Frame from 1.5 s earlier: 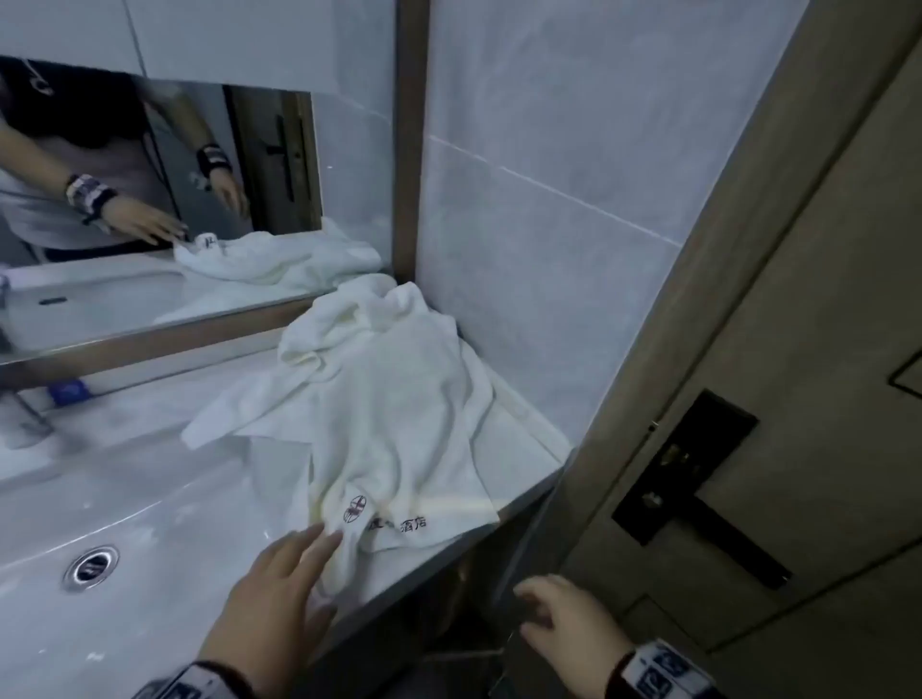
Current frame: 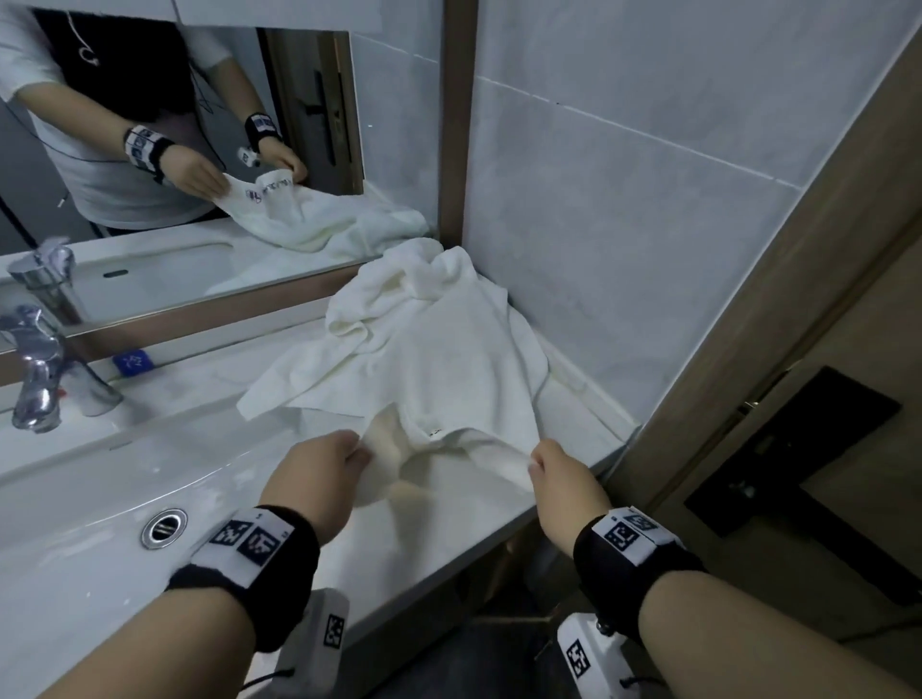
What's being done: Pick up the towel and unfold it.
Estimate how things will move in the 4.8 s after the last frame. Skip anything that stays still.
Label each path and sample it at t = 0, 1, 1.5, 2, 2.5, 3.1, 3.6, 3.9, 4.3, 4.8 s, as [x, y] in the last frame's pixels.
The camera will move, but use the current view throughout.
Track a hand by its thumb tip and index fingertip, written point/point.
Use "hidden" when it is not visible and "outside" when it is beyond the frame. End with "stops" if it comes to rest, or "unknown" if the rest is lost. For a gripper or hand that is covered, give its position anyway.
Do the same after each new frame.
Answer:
white towel with red lettering: [454, 396] [603, 442] [801, 526] outside outside outside [866, 598] [871, 599] [856, 608] [780, 595]
left hand: [367, 444]/[348, 475] [662, 338]/[681, 332] outside outside outside outside outside [845, 264]/[901, 287] [800, 283]/[836, 252] [699, 288]/[719, 317]
right hand: [535, 457]/[538, 473] [731, 335]/[734, 319] outside outside outside outside outside outside outside outside

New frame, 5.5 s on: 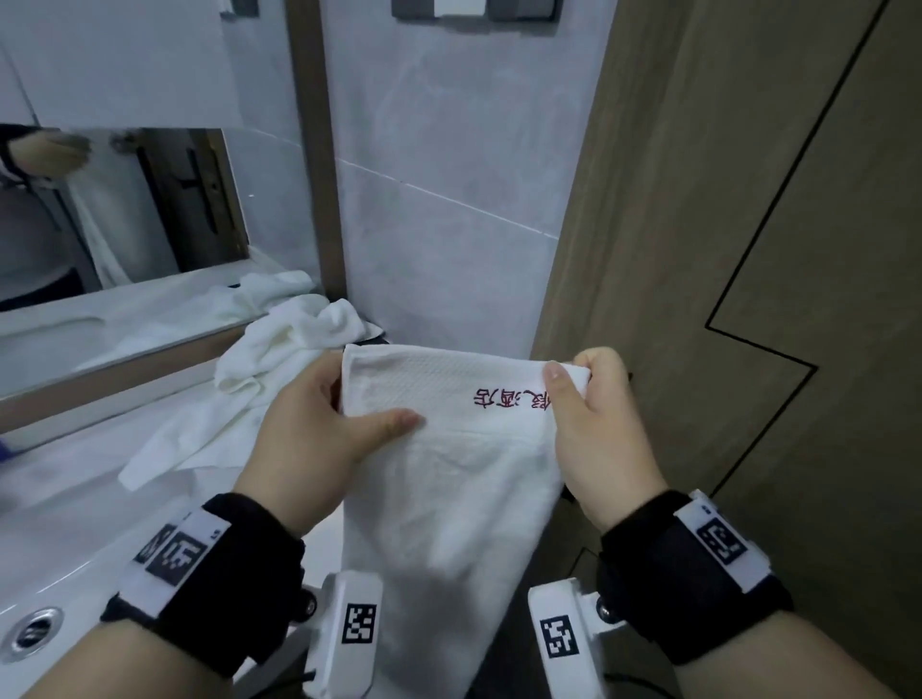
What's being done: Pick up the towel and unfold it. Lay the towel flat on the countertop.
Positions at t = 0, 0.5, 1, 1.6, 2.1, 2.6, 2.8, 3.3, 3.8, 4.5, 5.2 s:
white towel with red lettering: [444, 526] [422, 580] [401, 597] [331, 565] [305, 517] [318, 493] [325, 508] [344, 547] [337, 568] [329, 550] [325, 561]
left hand: [423, 416]/[398, 376] [320, 430]/[325, 452] [284, 502]/[300, 487] [242, 456]/[247, 456] [223, 430]/[237, 421] [225, 424]/[240, 430] [232, 439]/[241, 459] [247, 528]/[260, 526] [240, 554]/[244, 555] [246, 522]/[233, 537] [278, 598]/[268, 587]
right hand: [554, 363]/[566, 381] [498, 388]/[517, 410] [465, 422]/[482, 411] [414, 406]/[417, 414] [378, 415]/[363, 428] [380, 393]/[376, 418] [383, 405]/[377, 431] [381, 449]/[378, 472] [355, 481]/[371, 474] [293, 572]/[272, 525] [284, 574]/[266, 525]

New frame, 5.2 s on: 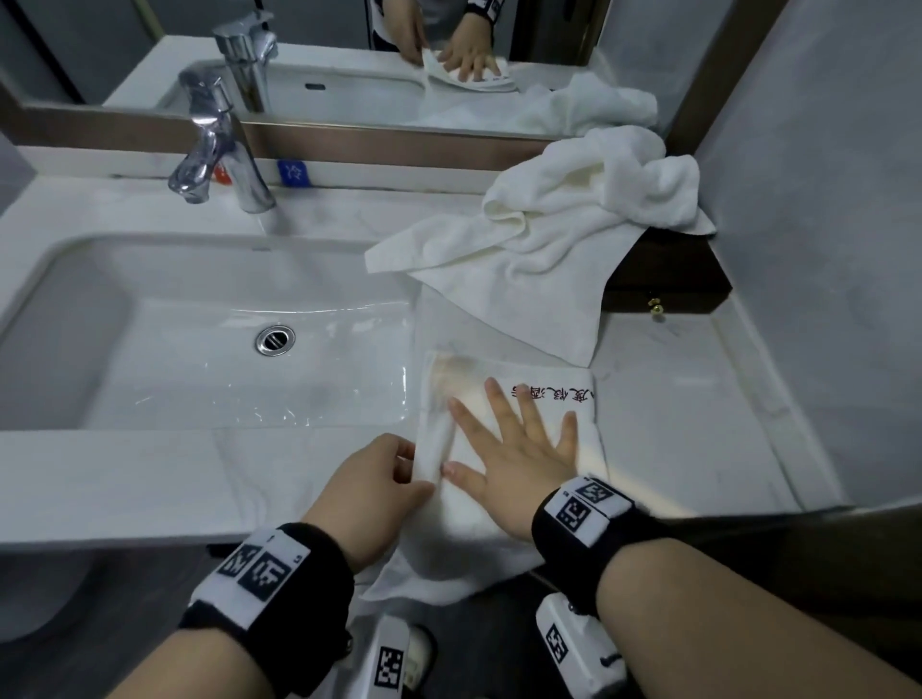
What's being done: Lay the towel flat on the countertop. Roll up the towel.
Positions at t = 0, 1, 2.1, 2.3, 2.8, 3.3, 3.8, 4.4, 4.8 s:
white towel with red lettering: [490, 483] [482, 496] [495, 488] [495, 482] [495, 477] [495, 463] [502, 458] stops
left hand: [428, 483]/[424, 464] [404, 493]/[395, 509] [416, 428]/[412, 409] [420, 416]/[411, 387] [435, 377]/[425, 390] [430, 377]/[421, 373] [430, 377]/[424, 366] [423, 375]/[434, 366] [419, 373]/[434, 366]
right hand: [445, 461]/[455, 396] [444, 463]/[455, 400] [445, 461]/[456, 398] [444, 462]/[454, 398] [446, 460]/[459, 396] [525, 398]/[524, 360] [557, 384]/[578, 359] [579, 392]/[573, 382] [561, 364]/[581, 381]

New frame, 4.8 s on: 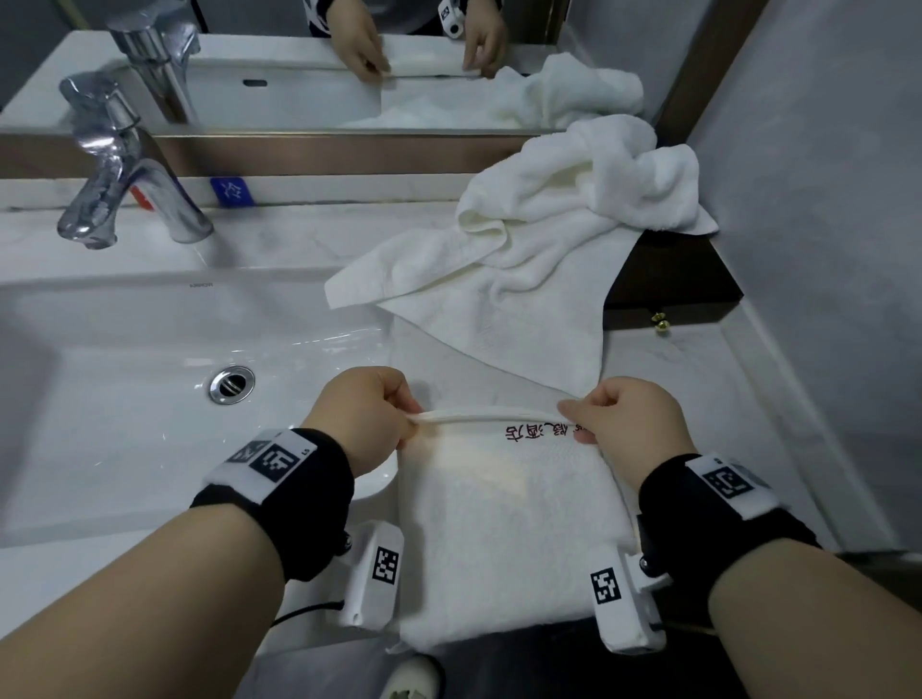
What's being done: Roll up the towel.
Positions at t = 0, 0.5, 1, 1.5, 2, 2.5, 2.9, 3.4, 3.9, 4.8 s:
white towel with red lettering: [507, 522] [509, 530] [508, 534] [506, 530] [507, 531] [509, 534] [512, 536] [515, 549] [517, 556] [515, 560]
left hand: [398, 429]/[415, 420] [416, 413]/[405, 425] [422, 420]/[403, 413] [415, 437]/[393, 443] [413, 440]/[396, 444] [410, 450]/[402, 443] [402, 444]/[404, 434] [393, 447]/[403, 449] [414, 458]/[422, 463] [442, 483]/[426, 473]
right hand: [562, 401]/[587, 420] [571, 420]/[575, 416] [588, 423]/[584, 418] [592, 420]/[583, 414] [593, 428]/[588, 424] [602, 436]/[572, 416] [600, 439]/[584, 434] [610, 457]/[591, 458] [576, 447]/[592, 480] [580, 465]/[580, 458]

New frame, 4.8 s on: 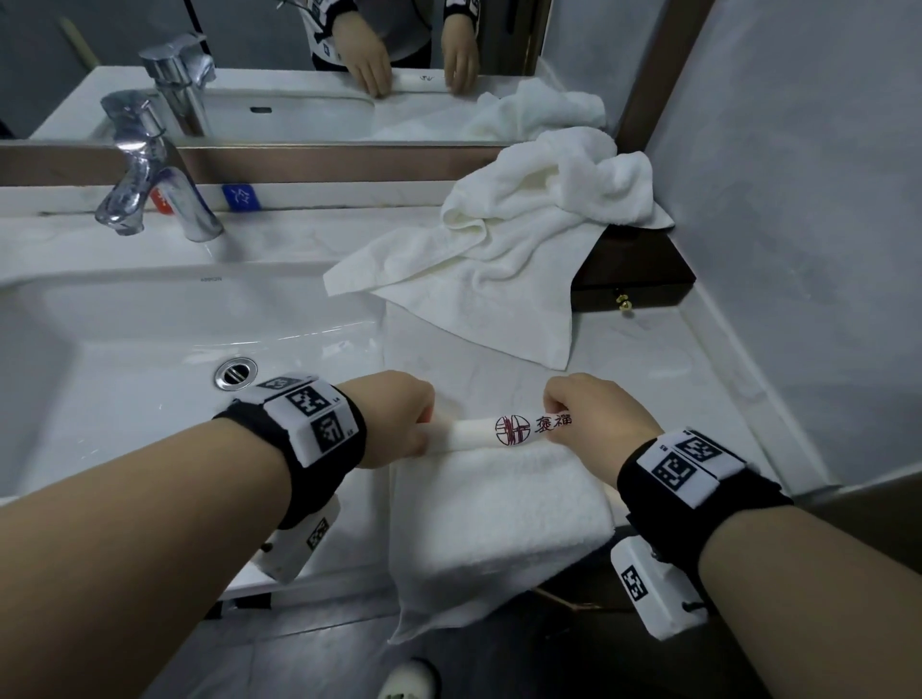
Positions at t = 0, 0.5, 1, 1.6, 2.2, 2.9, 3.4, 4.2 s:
white towel with red lettering: [494, 504] [490, 494] [491, 499] [488, 508] [487, 510] [499, 490] [495, 461] [491, 468]
left hand: [428, 438]/[414, 430] [421, 413]/[424, 397] [412, 438]/[431, 418] [414, 425]/[417, 436] [411, 436]/[423, 426] [424, 434]/[426, 407] [411, 387]/[421, 368] [414, 405]/[424, 383]
right hand: [552, 421]/[551, 415] [556, 410]/[559, 413] [585, 427]/[572, 434] [547, 425]/[580, 449] [556, 447]/[554, 427] [557, 408]/[561, 398] [576, 387]/[562, 378] [567, 397]/[565, 410]

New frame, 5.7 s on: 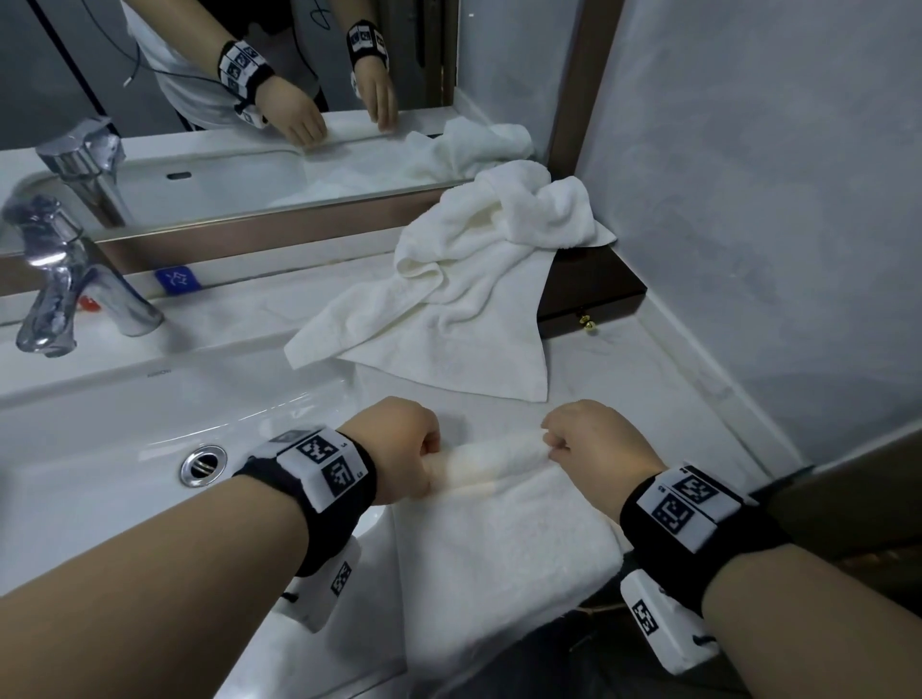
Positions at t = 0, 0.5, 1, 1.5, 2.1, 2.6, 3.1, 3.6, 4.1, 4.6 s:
white towel with red lettering: [501, 530] [502, 535] [500, 548] [503, 552] [509, 545] [501, 501] [498, 490] [510, 500] [524, 502] [531, 505]
left hand: [427, 476]/[435, 451] [432, 481]/[443, 466] [426, 496]/[442, 485] [472, 509]/[443, 510] [493, 504]/[494, 468] [476, 437]/[481, 416] [504, 436]/[487, 397] [511, 432]/[504, 394] [530, 469]/[520, 396] [532, 478]/[523, 408]
right hand: [558, 435]/[558, 442] [566, 469]/[563, 472] [546, 472]/[531, 446] [568, 487]/[541, 470] [538, 573]/[537, 522] [524, 526]/[517, 456] [525, 500]/[520, 438] [563, 507]/[558, 442] [574, 506]/[591, 440] [542, 428]/[533, 407]

